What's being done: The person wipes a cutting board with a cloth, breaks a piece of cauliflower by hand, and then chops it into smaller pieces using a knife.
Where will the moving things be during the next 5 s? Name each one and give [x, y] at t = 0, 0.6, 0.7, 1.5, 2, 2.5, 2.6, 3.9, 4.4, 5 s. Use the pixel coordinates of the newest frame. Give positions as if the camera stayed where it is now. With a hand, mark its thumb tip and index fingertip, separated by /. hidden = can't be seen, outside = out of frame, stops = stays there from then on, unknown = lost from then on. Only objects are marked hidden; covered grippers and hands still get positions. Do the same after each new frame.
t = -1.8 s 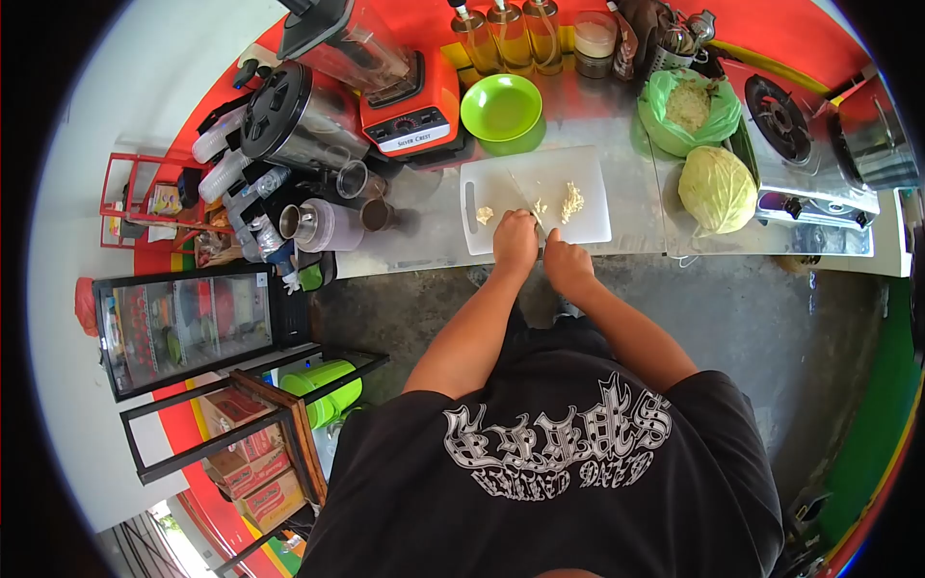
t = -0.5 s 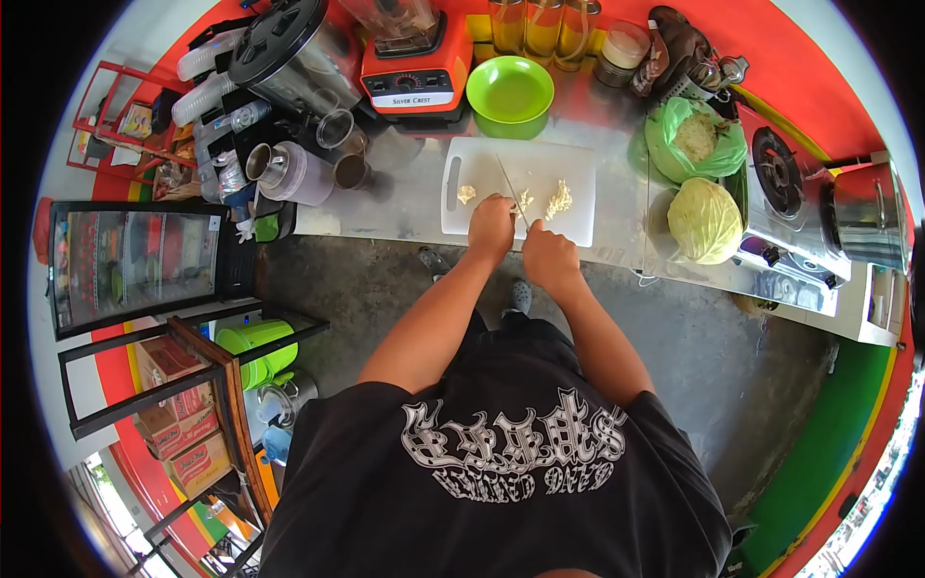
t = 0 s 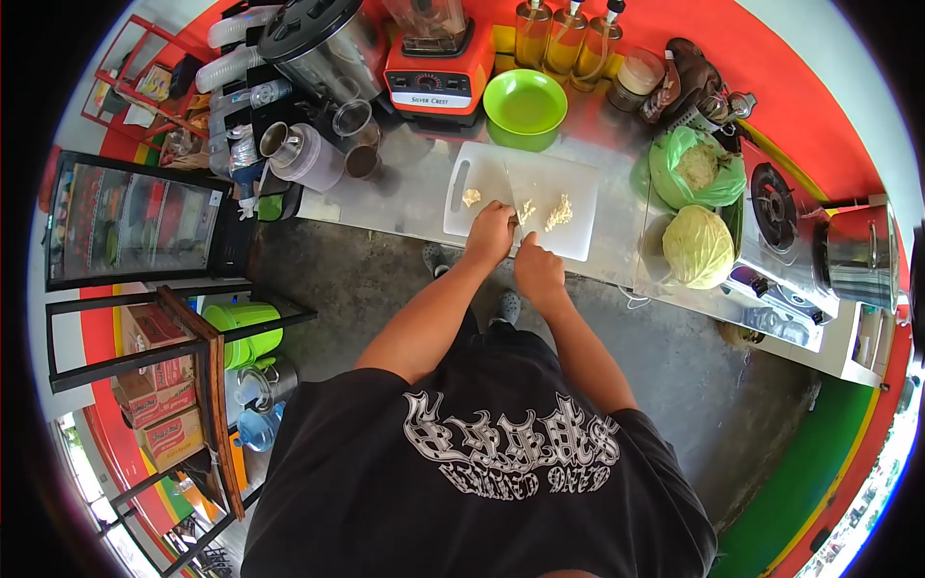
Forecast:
kitchen knife: [517, 214] [515, 204] [515, 207] [515, 212] [553, 204] [517, 213] [517, 216] [517, 222] [513, 213] [515, 214]
right hand: [525, 256]/[532, 245] [528, 246]/[534, 237] [526, 249]/[533, 241] [524, 254]/[531, 242] [545, 243]/[560, 241] [527, 248]/[543, 247] [527, 251]/[544, 248] [524, 258]/[541, 254] [529, 253]/[535, 249] [531, 254]/[536, 249]

